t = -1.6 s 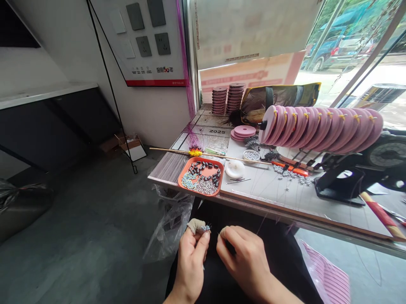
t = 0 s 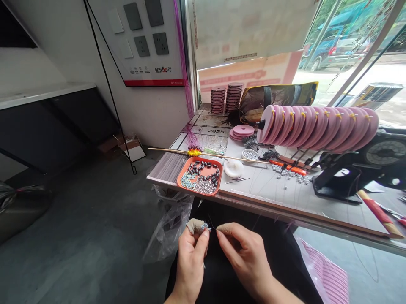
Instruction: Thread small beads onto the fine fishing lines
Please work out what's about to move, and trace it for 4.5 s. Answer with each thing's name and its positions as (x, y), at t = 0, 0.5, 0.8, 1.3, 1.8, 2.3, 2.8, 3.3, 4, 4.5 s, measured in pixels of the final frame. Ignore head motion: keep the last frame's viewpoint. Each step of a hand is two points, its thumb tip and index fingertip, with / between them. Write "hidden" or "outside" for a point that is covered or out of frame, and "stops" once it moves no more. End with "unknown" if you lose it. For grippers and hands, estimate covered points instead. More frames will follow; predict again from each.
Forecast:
bundle of fine threading wires with small beads: (204, 228) (202, 233) (201, 231) (181, 175) (185, 171) (189, 167) (186, 221) (186, 222) (199, 232) (188, 220)
fine fishing line: (214, 228) (214, 228) (211, 236) (202, 233) (205, 234) (212, 230) (212, 238) (212, 237) (216, 230) (213, 233)
left hand: (210, 228)/(207, 237) (212, 228)/(210, 232) (205, 224)/(209, 227) (186, 180)/(188, 179) (193, 176)/(195, 179) (195, 172)/(195, 171) (208, 220)/(197, 211) (207, 221)/(196, 212) (216, 234)/(212, 225) (208, 215)/(196, 205)
right hand: (219, 232)/(216, 240) (220, 233)/(215, 229) (215, 238)/(217, 251) (213, 241)/(216, 254) (213, 239)/(219, 252) (218, 233)/(220, 245) (222, 245)/(218, 251) (222, 245)/(219, 251) (218, 232)/(220, 241) (222, 236)/(221, 244)

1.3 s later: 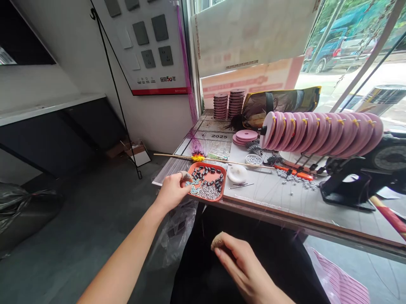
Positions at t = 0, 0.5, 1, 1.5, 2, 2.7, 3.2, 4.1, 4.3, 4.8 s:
bundle of fine threading wires with small beads: (185, 179) (189, 175) (193, 172) (190, 225) (190, 226) (202, 237) (192, 224) (205, 236) (205, 236) (206, 231)
fine fishing line: (206, 238) (208, 239) (216, 235) (216, 243) (216, 242) (220, 235) (217, 238) (219, 238) (219, 238) (222, 231)
left hand: (190, 184)/(191, 183) (197, 180)/(198, 183) (198, 176)/(199, 176) (211, 225)/(200, 215) (211, 226)/(200, 216) (220, 239)/(215, 230) (211, 220)/(200, 209) (212, 224)/(212, 228) (212, 225)/(213, 229) (219, 229)/(217, 233)
right hand: (217, 246)/(220, 259) (216, 244)/(223, 258) (222, 238)/(224, 250) (226, 251)/(222, 257) (225, 250)/(222, 257) (222, 237)/(223, 247) (226, 242)/(225, 250) (225, 240)/(227, 254) (225, 239)/(227, 253) (229, 233)/(229, 243)

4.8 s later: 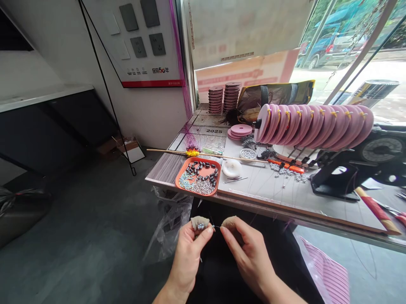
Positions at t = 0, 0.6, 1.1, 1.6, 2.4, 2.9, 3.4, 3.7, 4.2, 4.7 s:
bundle of fine threading wires with small beads: (200, 227) (193, 226) (198, 231) (192, 216) (198, 221) (202, 225) (202, 237) (196, 225) (204, 226) (174, 207)
fine fishing line: (217, 226) (211, 232) (212, 234) (211, 232) (211, 236) (214, 231) (214, 221) (210, 232) (212, 231) (214, 228)
left hand: (213, 224)/(212, 228) (193, 214)/(198, 221) (198, 216)/(203, 228) (200, 213)/(197, 221) unknown
right hand: (223, 228)/(223, 238) (217, 235)/(216, 226) (217, 237)/(213, 247) (221, 240)/(222, 255) (222, 243)/(221, 256) (224, 237)/(224, 252) (224, 233)/(219, 226) (215, 235)/(215, 242) (214, 233)/(212, 228) (226, 241)/(226, 258)

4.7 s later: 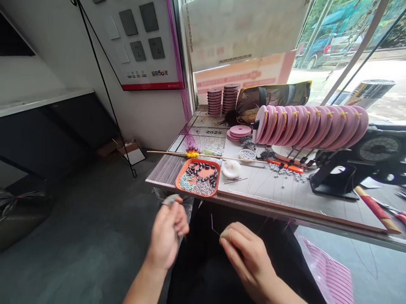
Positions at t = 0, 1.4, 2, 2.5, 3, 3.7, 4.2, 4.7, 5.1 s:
bundle of fine threading wires with small beads: (174, 209) (202, 222) (201, 224) (198, 228) (204, 228) (154, 207) (198, 222) stops
fine fishing line: (214, 230) (211, 239) (213, 240) (215, 232) (213, 235) (216, 245) (209, 238) (212, 233) (209, 240)
left hand: (179, 202)/(181, 207) (207, 221)/(203, 237) (210, 222)/(205, 234) (211, 225)/(205, 234) (211, 231)/(210, 232) (164, 197)/(164, 204) (207, 220)/(201, 230) (208, 224)/(204, 233) (207, 224)/(204, 233)
right hand: (226, 242)/(227, 260) (219, 244)/(220, 260) (219, 244)/(222, 261) (223, 236)/(227, 254) (214, 236)/(215, 236) (224, 250)/(229, 268) (217, 242)/(223, 260) (219, 238)/(224, 254) (216, 245)/(220, 262)

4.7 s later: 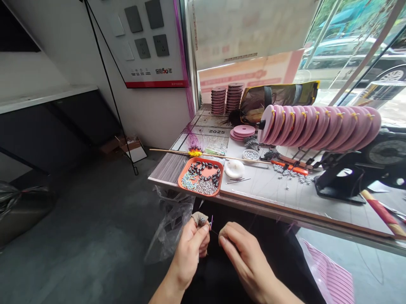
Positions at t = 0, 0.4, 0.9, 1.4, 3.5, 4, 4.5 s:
bundle of fine threading wires with small beads: (203, 222) (201, 222) (199, 225) (203, 221) hidden hidden (186, 219)
fine fishing line: (214, 231) (212, 238) (217, 228) (210, 245) hidden hidden hidden
right hand: (221, 236)/(226, 253) (218, 243)/(222, 260) (225, 232)/(228, 250) (218, 246)/(225, 266) (278, 170)/(273, 173) (270, 188)/(257, 186) (200, 247)/(201, 251)

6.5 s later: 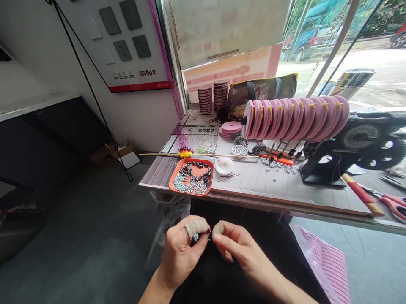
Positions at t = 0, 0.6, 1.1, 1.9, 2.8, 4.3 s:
bundle of fine threading wires with small beads: (196, 236) (195, 230) (193, 231) (200, 228) (200, 231) (181, 219)
fine fishing line: (211, 236) (213, 237) (211, 239) (216, 230) (212, 240) (206, 228)
left hand: (206, 232)/(211, 232) (215, 240)/(212, 233) (208, 226)/(204, 238) (207, 227)/(206, 233) (206, 230)/(208, 234) (182, 209)/(184, 209)
right hand: (213, 234)/(221, 246) (215, 239)/(220, 246) (214, 241)/(217, 248) (220, 240)/(227, 255) (216, 245)/(224, 260) (217, 239)/(225, 254)

